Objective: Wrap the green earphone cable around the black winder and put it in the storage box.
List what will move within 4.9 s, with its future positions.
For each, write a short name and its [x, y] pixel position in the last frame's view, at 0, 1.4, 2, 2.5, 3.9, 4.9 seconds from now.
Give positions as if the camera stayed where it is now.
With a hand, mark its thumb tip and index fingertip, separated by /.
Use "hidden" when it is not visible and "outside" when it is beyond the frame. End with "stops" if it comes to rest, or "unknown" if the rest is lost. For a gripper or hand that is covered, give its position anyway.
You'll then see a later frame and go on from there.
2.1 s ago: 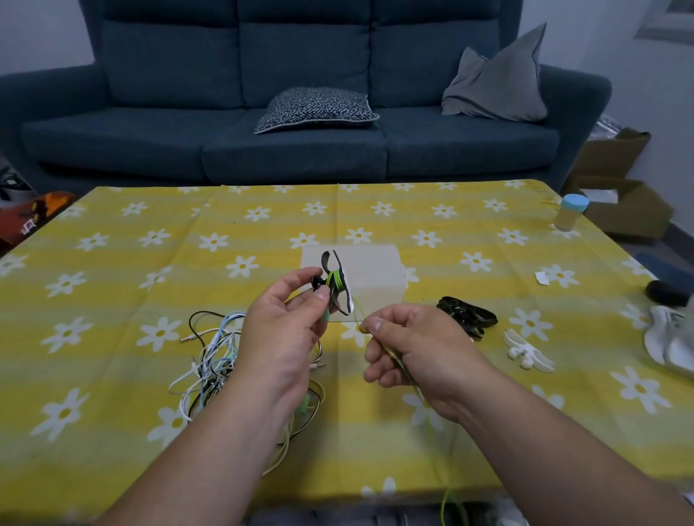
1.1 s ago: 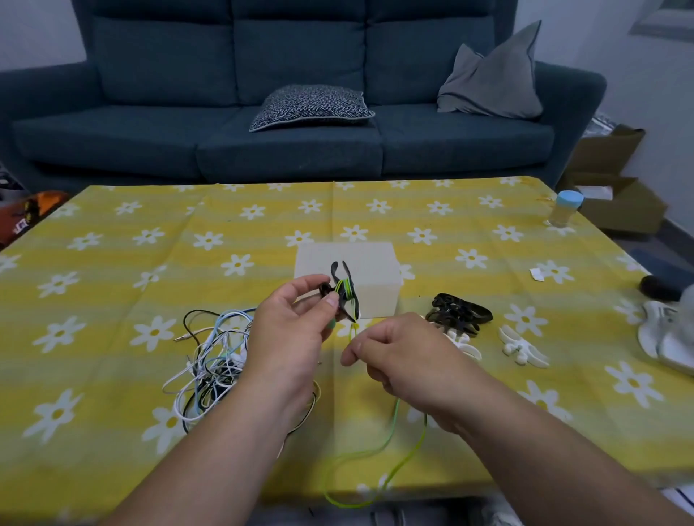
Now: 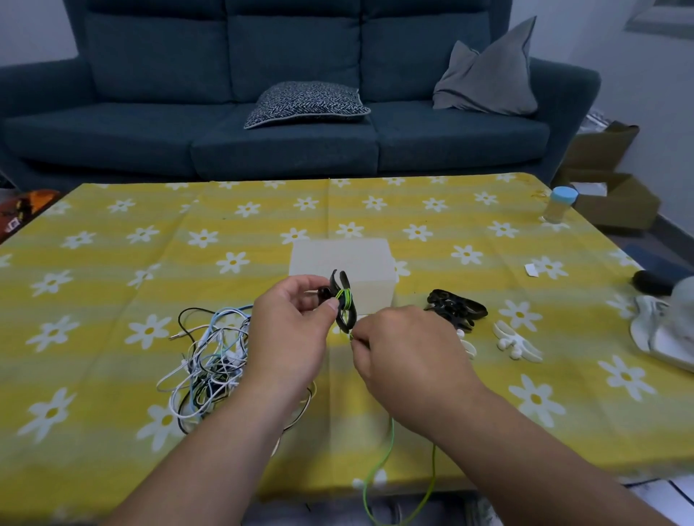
black cable winder: [342, 299] [376, 323] [381, 314] [331, 283] [378, 337] [329, 268]
green earphone cable: [346, 300] [385, 321] [387, 316] [336, 285] [386, 337] [328, 269]
left hand: [335, 298]/[334, 282] [365, 321]/[373, 303] [368, 318]/[377, 297] [321, 289]/[321, 269] [371, 342]/[384, 320] [323, 275]/[326, 250]
right hand: [354, 329]/[377, 355] [399, 293]/[395, 291] [395, 295]/[406, 305] [349, 331]/[336, 351] [413, 302]/[399, 309] [373, 361]/[368, 377]

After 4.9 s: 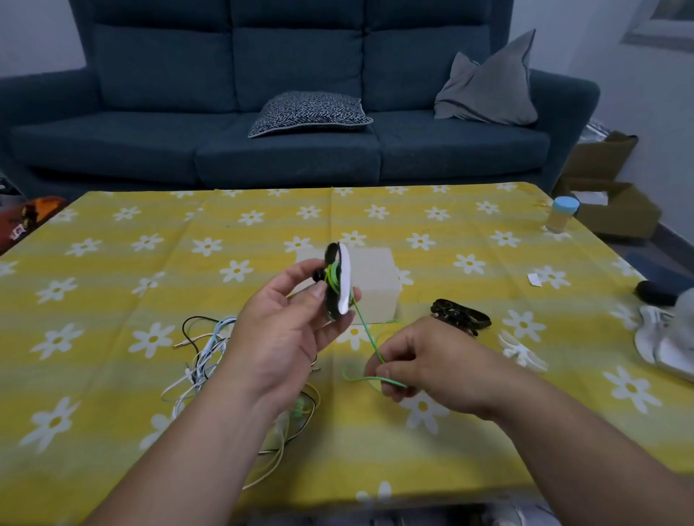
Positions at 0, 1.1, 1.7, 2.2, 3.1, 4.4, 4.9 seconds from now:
black cable winder: [335, 279] [343, 281] [343, 291] [337, 299] [356, 313] [362, 311] [374, 323]
green earphone cable: [334, 280] [344, 283] [347, 292] [341, 300] [361, 318] [369, 312] [380, 321]
left hand: [329, 286]/[332, 261] [333, 288]/[336, 265] [330, 294]/[337, 274] [329, 303]/[332, 286] [347, 313]/[353, 297] [351, 311]/[359, 293] [364, 322]/[375, 306]
right hand: [378, 372]/[374, 388] [369, 337]/[352, 354] [357, 340]/[346, 362] [359, 360]/[360, 386] [351, 386]/[350, 412] [400, 300]/[403, 331] [402, 286]/[402, 315]

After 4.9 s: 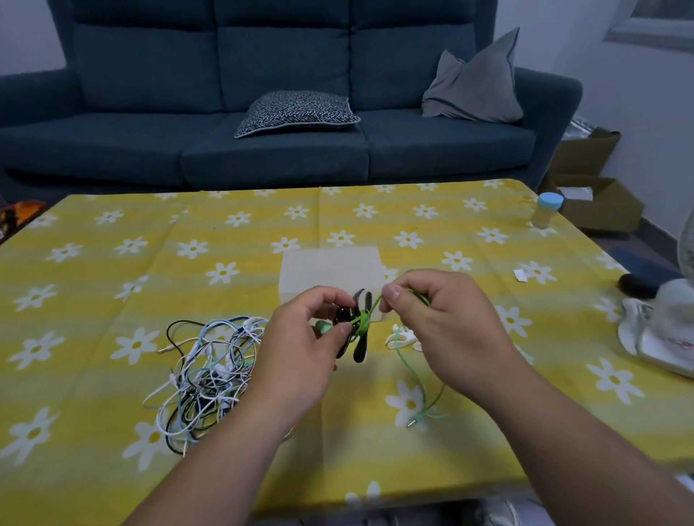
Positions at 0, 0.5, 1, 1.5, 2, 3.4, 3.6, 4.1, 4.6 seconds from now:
black cable winder: [358, 323] [381, 334] [368, 318] [332, 304] [379, 336] [380, 333] [372, 319] [315, 279] [299, 284]
green earphone cable: [363, 321] [386, 334] [373, 318] [336, 305] [383, 336] [385, 333] [375, 321] [318, 281] [302, 284]
left hand: [349, 322]/[359, 305] [371, 336]/[383, 319] [356, 323]/[366, 301] [322, 308]/[327, 287] [365, 337]/[379, 318] [368, 335]/[382, 315] [361, 324]/[372, 303] [306, 289]/[307, 266] [288, 288]/[289, 268]
right hand: [385, 285]/[385, 314] [405, 275]/[404, 301] [385, 309]/[390, 332] [332, 354]/[338, 374] [391, 289]/[401, 306] [400, 294]/[402, 314] [385, 314]/[390, 347] [363, 418]/[348, 419] [363, 413]/[337, 445]

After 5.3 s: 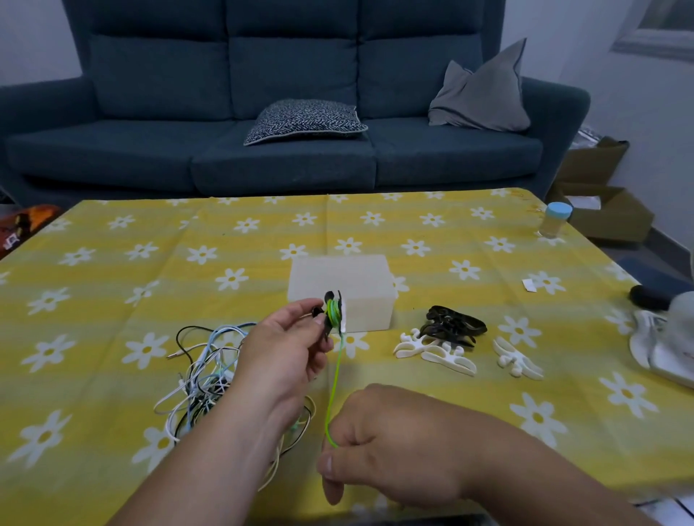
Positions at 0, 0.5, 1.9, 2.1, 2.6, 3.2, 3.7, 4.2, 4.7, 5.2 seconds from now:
black cable winder: [331, 312] [385, 352] [354, 305] [355, 308] [361, 318] [395, 351] [364, 311] [357, 318] [393, 353] [360, 313]
green earphone cable: [334, 314] [391, 352] [358, 306] [357, 310] [364, 320] [398, 351] [365, 313] [360, 320] [396, 353] [362, 314]
left hand: [323, 317]/[326, 301] [373, 351]/[388, 335] [344, 313]/[347, 290] [343, 313]/[346, 293] [350, 321]/[358, 301] [381, 349]/[397, 332] [354, 318]/[363, 298] [345, 322]/[355, 301] [382, 350]/[398, 332] [350, 320]/[354, 298]
right hand: [315, 448]/[323, 486] [411, 291]/[423, 329] [366, 349]/[357, 379] [357, 361]/[348, 387] [359, 366]/[354, 390] [412, 293]/[420, 318] [365, 345]/[357, 375] [359, 354]/[355, 384] [416, 301]/[417, 325] [359, 347]/[352, 378]

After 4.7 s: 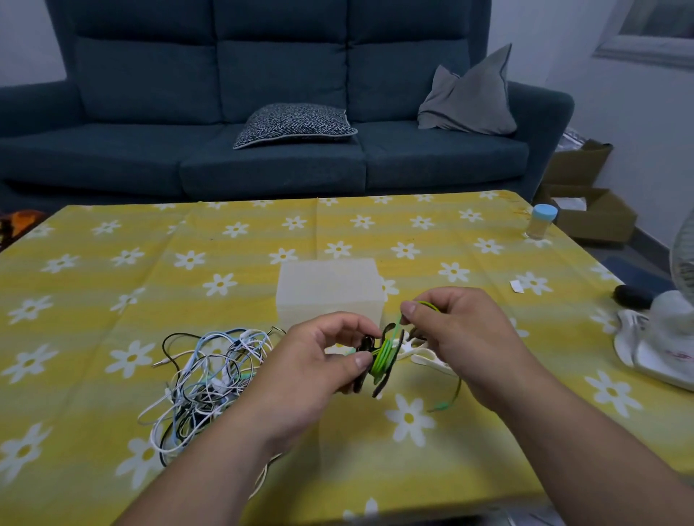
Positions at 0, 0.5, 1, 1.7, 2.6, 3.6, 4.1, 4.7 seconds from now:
black cable winder: [380, 357] [346, 317] [347, 339] [385, 367] [355, 321] [361, 331] [358, 343] [369, 339]
green earphone cable: [383, 357] [348, 319] [352, 339] [388, 368] [365, 322] [373, 337] [376, 356] [391, 321]
left hand: [369, 354]/[384, 336] [337, 324]/[341, 303] [337, 342]/[351, 324] [373, 366]/[392, 345] [370, 333]/[363, 302] [356, 343]/[372, 318] [364, 350]/[375, 332] [376, 352]/[372, 334]
right hand: [403, 304]/[404, 329] [346, 351]/[339, 383] [364, 350]/[361, 373] [394, 324]/[395, 335] [366, 318]/[359, 343] [390, 319]/[383, 317] [370, 325]/[372, 329] [369, 323]/[373, 301]

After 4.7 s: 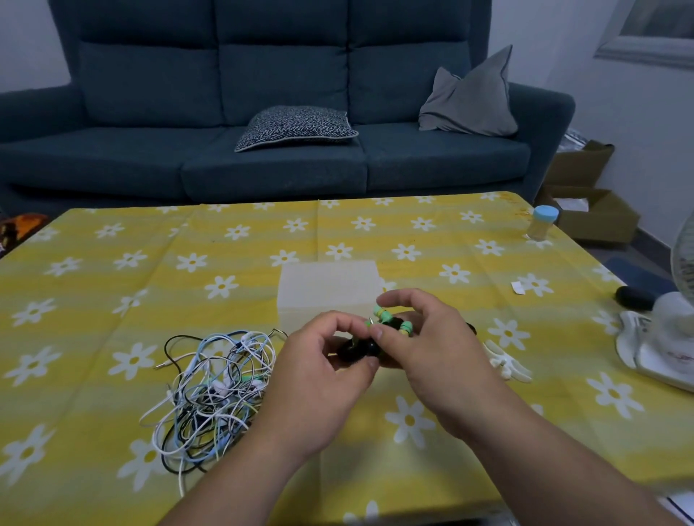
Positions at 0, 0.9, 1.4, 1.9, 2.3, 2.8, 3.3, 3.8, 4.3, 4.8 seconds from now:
black cable winder: [369, 342] [360, 339] [359, 342] [345, 331] [397, 297] [390, 300] [379, 306] [370, 301] [366, 312] [359, 292]
green earphone cable: [390, 323] [358, 328] [355, 334] [346, 325] [392, 301] [385, 304] [374, 312] [366, 309] [361, 319] [354, 296]
translucent plastic storage box with hinged lid: [331, 294] [331, 294] [331, 294] [331, 294] [331, 294] [334, 286] [334, 284] [339, 280] [329, 279] [322, 273]
left hand: [376, 354]/[372, 336] [345, 327]/[349, 336] [347, 337]/[342, 343] [330, 328]/[333, 337] [306, 317]/[295, 286] [327, 318]/[336, 275] [321, 301]/[342, 273] [324, 260]/[328, 243] [306, 265]/[288, 230] [279, 264]/[284, 250]
right hand: [369, 326]/[373, 303] [372, 333]/[367, 309] [371, 343]/[356, 314] [333, 347]/[338, 313] [382, 324]/[384, 293] [374, 319]/[378, 296] [369, 328]/[370, 306] [374, 316]/[370, 294] [373, 327]/[364, 307] [347, 309]/[349, 290]

